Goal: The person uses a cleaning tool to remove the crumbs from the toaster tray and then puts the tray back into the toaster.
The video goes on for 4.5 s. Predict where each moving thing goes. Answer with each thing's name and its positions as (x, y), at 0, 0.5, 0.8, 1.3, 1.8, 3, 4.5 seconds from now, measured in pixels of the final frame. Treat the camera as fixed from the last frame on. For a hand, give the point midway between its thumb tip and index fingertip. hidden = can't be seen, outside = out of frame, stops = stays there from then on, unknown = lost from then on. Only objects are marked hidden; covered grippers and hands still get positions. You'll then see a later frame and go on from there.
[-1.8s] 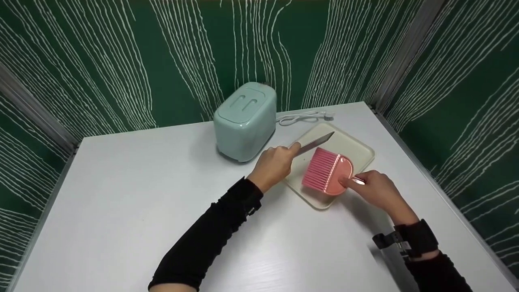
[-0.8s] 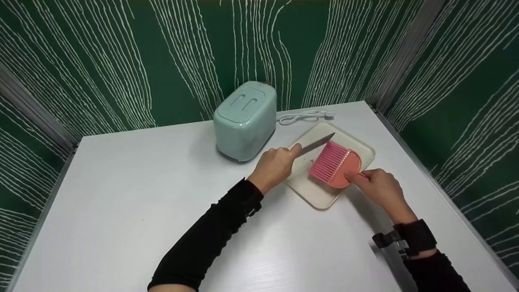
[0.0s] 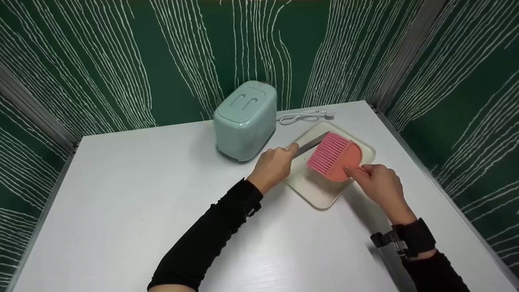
pink and orange hand brush: (337, 158) (337, 161) (336, 165) (335, 165) (337, 159) (331, 167) (333, 160)

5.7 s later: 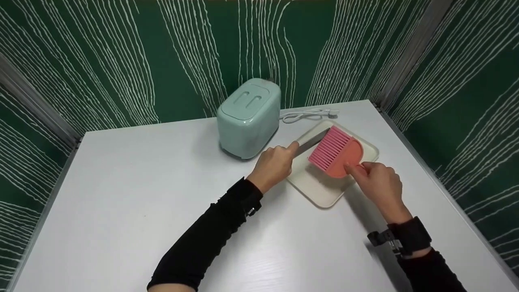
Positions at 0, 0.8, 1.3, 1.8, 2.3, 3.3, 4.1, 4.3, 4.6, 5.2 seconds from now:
gray metal crumb tray: (310, 142) (312, 142) (310, 143) (311, 144) (315, 140) (298, 130) (278, 137) (276, 137) (273, 138) (270, 139)
pink and orange hand brush: (339, 153) (336, 158) (339, 153) (340, 153) (337, 157) (350, 148) (394, 137) (399, 137) (395, 140) (383, 140)
left hand: (300, 152) (302, 152) (301, 153) (301, 153) (303, 150) (292, 142) (274, 149) (272, 150) (268, 152) (267, 154)
right hand: (365, 173) (362, 176) (366, 172) (368, 172) (364, 174) (376, 167) (410, 152) (413, 152) (405, 153) (402, 151)

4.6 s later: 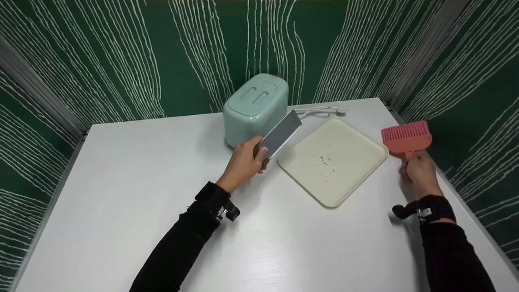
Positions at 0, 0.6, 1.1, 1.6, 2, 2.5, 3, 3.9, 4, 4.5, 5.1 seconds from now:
gray metal crumb tray: (280, 135) (276, 136) (275, 137) (269, 138) (260, 144) (241, 162) (222, 171) (224, 168) (225, 168) (227, 165) (231, 160)
pink and orange hand brush: (406, 140) (393, 140) (388, 140) stops
left hand: (275, 150) (273, 151) (272, 151) (269, 150) (260, 155) (242, 172) (224, 180) (225, 174) (226, 174) (227, 169) (236, 164)
right hand: (415, 154) (412, 151) (407, 157) (399, 148) (375, 135) (324, 117) (276, 118) (257, 119) stops

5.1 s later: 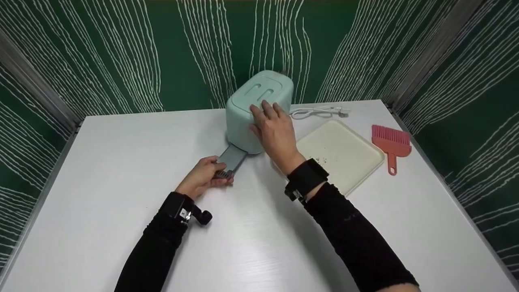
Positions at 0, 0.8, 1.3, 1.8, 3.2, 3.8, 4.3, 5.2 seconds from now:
left hand: (238, 162) (238, 158) (233, 157) (228, 163) (240, 155) (240, 153) (242, 151) (246, 150)

